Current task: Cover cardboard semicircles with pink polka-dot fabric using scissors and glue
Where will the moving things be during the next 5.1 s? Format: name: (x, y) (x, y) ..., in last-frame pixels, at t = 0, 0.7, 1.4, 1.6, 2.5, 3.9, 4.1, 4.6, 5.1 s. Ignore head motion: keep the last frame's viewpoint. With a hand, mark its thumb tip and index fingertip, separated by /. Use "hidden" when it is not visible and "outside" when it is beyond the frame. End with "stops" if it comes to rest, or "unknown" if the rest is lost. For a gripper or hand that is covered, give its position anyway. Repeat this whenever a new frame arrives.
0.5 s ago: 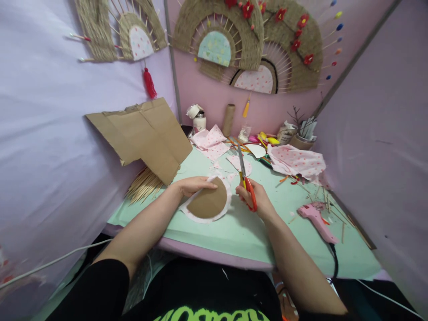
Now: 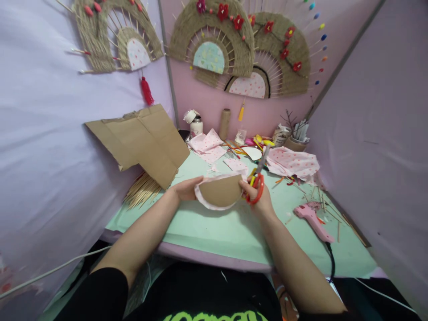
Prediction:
fabric-backed cardboard semicircle: (220, 191) (222, 175) (213, 164) (201, 156) (189, 157) stops
red and yellow scissors: (257, 177) (261, 176) (254, 180) (244, 183) (234, 197) stops
left hand: (207, 179)/(218, 185) (219, 178)/(219, 169) (217, 175)/(215, 163) (204, 168)/(203, 157) (191, 165)/(188, 156) (190, 164)/(190, 156) stops
right hand: (239, 181)/(246, 181) (242, 179)/(250, 179) (235, 182)/(242, 183) (236, 185)/(235, 187) (229, 201)/(232, 206) (227, 199)/(230, 205) stops

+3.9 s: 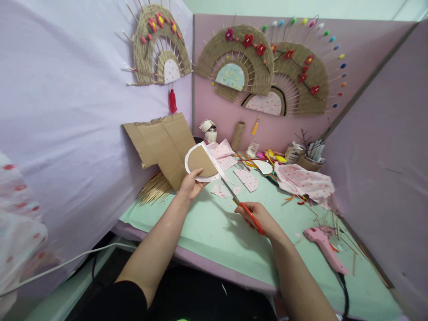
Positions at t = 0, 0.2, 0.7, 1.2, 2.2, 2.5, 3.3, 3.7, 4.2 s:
fabric-backed cardboard semicircle: (203, 163) (204, 163) (204, 163) (204, 163) (205, 165) (205, 165) (211, 165) (227, 216) (245, 179)
red and yellow scissors: (241, 205) (240, 205) (240, 204) (241, 204) (241, 204) (242, 205) (250, 197) (259, 194) (280, 192)
left hand: (203, 169)/(203, 162) (204, 169)/(205, 163) (204, 169)/(205, 163) (204, 169)/(205, 162) (204, 169)/(206, 164) (205, 169)/(207, 163) (208, 175)/(213, 167) (217, 215)/(224, 213) (220, 179)/(231, 183)
right hand: (235, 208)/(238, 215) (235, 208)/(237, 215) (234, 205)/(236, 213) (234, 206)/(236, 214) (235, 207)/(238, 214) (234, 206)/(238, 214) (243, 195)/(246, 204) (254, 194)/(251, 200) (261, 188)/(264, 190)

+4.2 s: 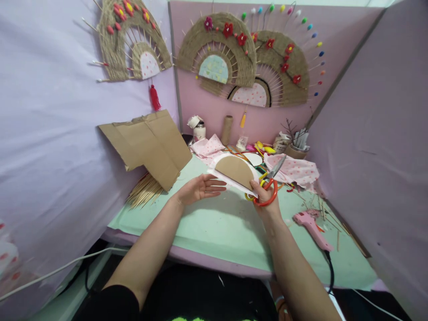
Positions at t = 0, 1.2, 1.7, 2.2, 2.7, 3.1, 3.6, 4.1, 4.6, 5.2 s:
fabric-backed cardboard semicircle: (234, 173) (187, 161) (189, 162) (192, 163) (192, 163) (192, 164) (192, 164) (191, 160) (212, 167) (225, 197)
red and yellow scissors: (268, 183) (229, 203) (229, 204) (229, 204) (229, 204) (229, 204) (229, 205) (246, 191) (258, 191) (258, 191)
left hand: (209, 175)/(220, 178) (185, 164)/(185, 164) (188, 165)/(187, 164) (190, 166)/(189, 165) (190, 166)/(190, 165) (190, 167)/(190, 165) (190, 166)/(190, 165) (193, 165)/(193, 165) (213, 177)/(215, 175) (218, 192)/(226, 186)
right hand: (250, 180)/(253, 182) (223, 207)/(231, 214) (223, 207)/(231, 214) (223, 206)/(230, 214) (223, 208)/(229, 214) (223, 208)/(230, 215) (223, 210)/(233, 215) (243, 193)/(249, 201) (239, 190)/(240, 181) (237, 196)/(238, 188)

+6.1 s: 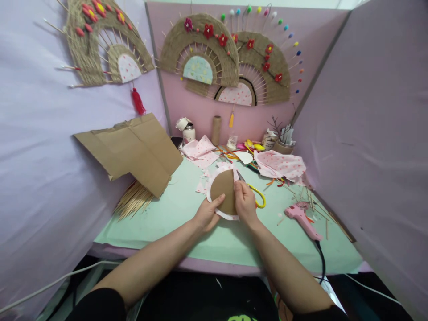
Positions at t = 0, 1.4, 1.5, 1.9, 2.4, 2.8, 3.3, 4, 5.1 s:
fabric-backed cardboard semicircle: (223, 191) (209, 183) (208, 183) (213, 187) (219, 191) (220, 194) (221, 194) (219, 191) (214, 188)
pink hot glue gun: (302, 219) (300, 212) (302, 212) (309, 198) (256, 196) (255, 195) (256, 195) (252, 197) hidden
left hand: (225, 194)/(226, 185) (205, 184)/(205, 177) (204, 184)/(204, 177) (212, 186)/(211, 179) (217, 193)/(219, 187) (218, 195)/(222, 190) (219, 195)/(222, 191) (217, 194)/(220, 188) (213, 189)/(215, 184)
right hand: (237, 181)/(233, 190) (298, 215)/(306, 217) (301, 212)/(307, 215) (306, 205)/(290, 199) (260, 207)/(247, 204) (259, 206)/(247, 202) (259, 206)/(248, 203) (256, 208)/(246, 203) unknown

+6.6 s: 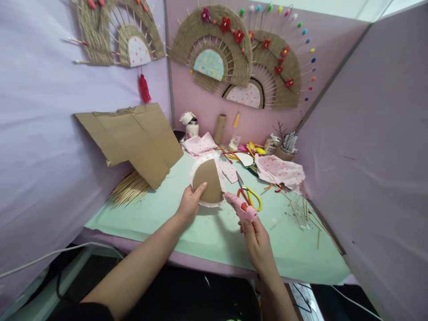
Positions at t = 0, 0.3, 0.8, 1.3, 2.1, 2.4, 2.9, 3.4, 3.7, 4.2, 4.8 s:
fabric-backed cardboard semicircle: (208, 181) (206, 180) (205, 180) (203, 178) (205, 179) (209, 183) (211, 184) (208, 184) (213, 190) (217, 197) (218, 198)
pink hot glue gun: (241, 209) (240, 210) (240, 212) (240, 212) (280, 229) stops
left hand: (206, 182)/(208, 178) (205, 182)/(206, 177) (203, 180)/(204, 175) (201, 179)/(201, 173) (199, 179)/(204, 173) (202, 183)/(208, 176) (207, 185)/(210, 176) (207, 184)/(210, 177) (212, 189)/(216, 182) (220, 198)/(222, 190) (221, 200)/(224, 192)
right hand: (245, 218)/(236, 214) (245, 219)/(238, 213) (245, 220)/(237, 214) (245, 220)/(237, 217) (275, 198)/(276, 193) (218, 175)/(212, 178) (222, 177)/(215, 184) (217, 182)/(216, 186) (239, 170)/(223, 178) (230, 174)/(231, 189) (232, 173)/(234, 189)

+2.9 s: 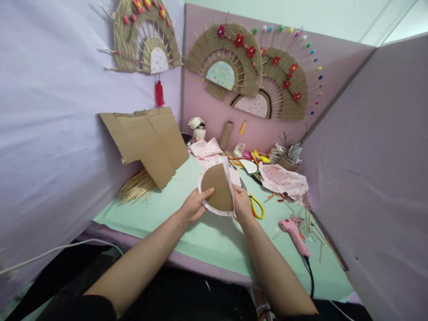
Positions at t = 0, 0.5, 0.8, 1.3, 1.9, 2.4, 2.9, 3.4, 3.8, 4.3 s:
fabric-backed cardboard semicircle: (218, 188) (214, 188) (220, 194) (223, 201) (224, 202) (223, 200) (221, 198) (218, 193) (216, 189) (213, 185)
left hand: (214, 189)/(216, 180) (215, 188)/(217, 182) (219, 193)/(222, 186) (226, 203)/(228, 195) (227, 204)/(229, 197) (225, 201)/(227, 194) (223, 198)/(225, 191) (221, 194)/(222, 186) (218, 191)/(219, 184) (214, 186)/(214, 179)
right hand: (229, 182)/(222, 188) (224, 187)/(222, 191) (246, 177)/(229, 183) (237, 180)/(237, 194) (239, 179)/(239, 195) (240, 179)/(237, 193) (233, 182)/(234, 195) (229, 184)/(228, 194) (227, 185)/(227, 195) (226, 186)/(227, 198)

